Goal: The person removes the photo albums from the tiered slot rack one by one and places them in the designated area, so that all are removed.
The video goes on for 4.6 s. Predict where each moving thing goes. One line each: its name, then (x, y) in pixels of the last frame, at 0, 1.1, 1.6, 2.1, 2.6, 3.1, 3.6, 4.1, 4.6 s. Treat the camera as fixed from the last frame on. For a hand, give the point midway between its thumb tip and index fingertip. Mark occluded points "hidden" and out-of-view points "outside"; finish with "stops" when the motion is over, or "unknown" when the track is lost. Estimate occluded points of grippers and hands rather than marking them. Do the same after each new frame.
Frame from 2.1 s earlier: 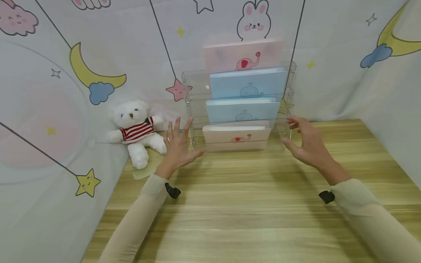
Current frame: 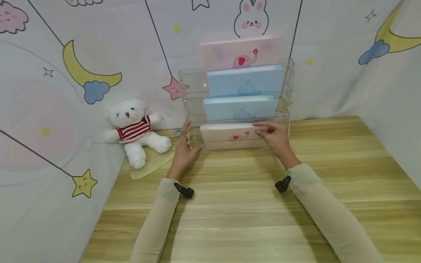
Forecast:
pink elephant photo album: (234, 137) (233, 132) (232, 127) (234, 125) (238, 139) (235, 154) (233, 164) (230, 169) (229, 169)
right hand: (250, 127) (250, 119) (252, 115) (256, 112) (259, 121) (255, 134) (250, 144) (243, 149) (241, 149)

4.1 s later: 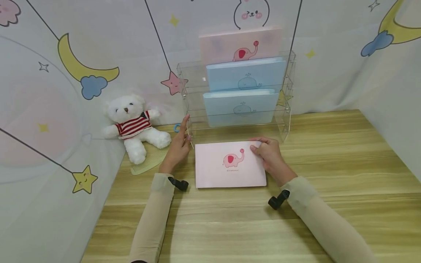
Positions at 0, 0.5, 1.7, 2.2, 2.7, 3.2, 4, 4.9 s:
right hand: (244, 144) (241, 144) (248, 145) (261, 127) (269, 107) (265, 98) (254, 97) (253, 95)

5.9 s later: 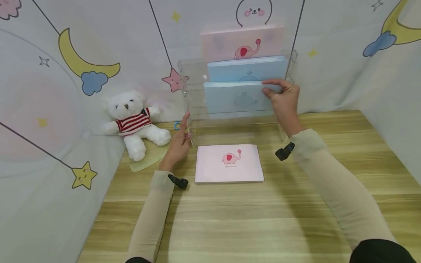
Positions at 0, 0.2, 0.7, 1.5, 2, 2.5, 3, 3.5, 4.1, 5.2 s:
blue whale photo album: (241, 100) (244, 95) (261, 104) (296, 139) (302, 154) (299, 159) (296, 159) stops
right hand: (256, 86) (260, 81) (281, 85) (314, 117) (315, 129) (308, 138) (305, 140) (305, 135) (306, 97) (279, 70)

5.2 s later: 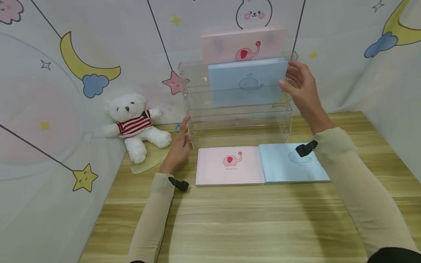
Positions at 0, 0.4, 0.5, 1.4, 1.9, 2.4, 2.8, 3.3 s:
right hand: (279, 72) (273, 67) (270, 67) (264, 68) stops

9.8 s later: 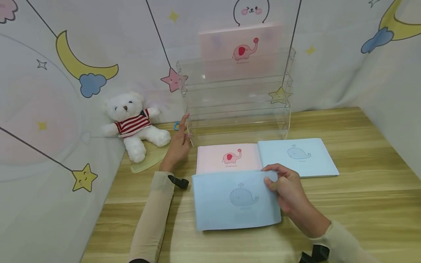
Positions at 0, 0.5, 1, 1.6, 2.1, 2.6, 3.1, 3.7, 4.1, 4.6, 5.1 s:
blue whale photo album: (236, 200) (233, 209) stops
right hand: (256, 174) (251, 181) (249, 182) (248, 182) (259, 177) (266, 150) (270, 115) (273, 76) (276, 57) (273, 43) unknown

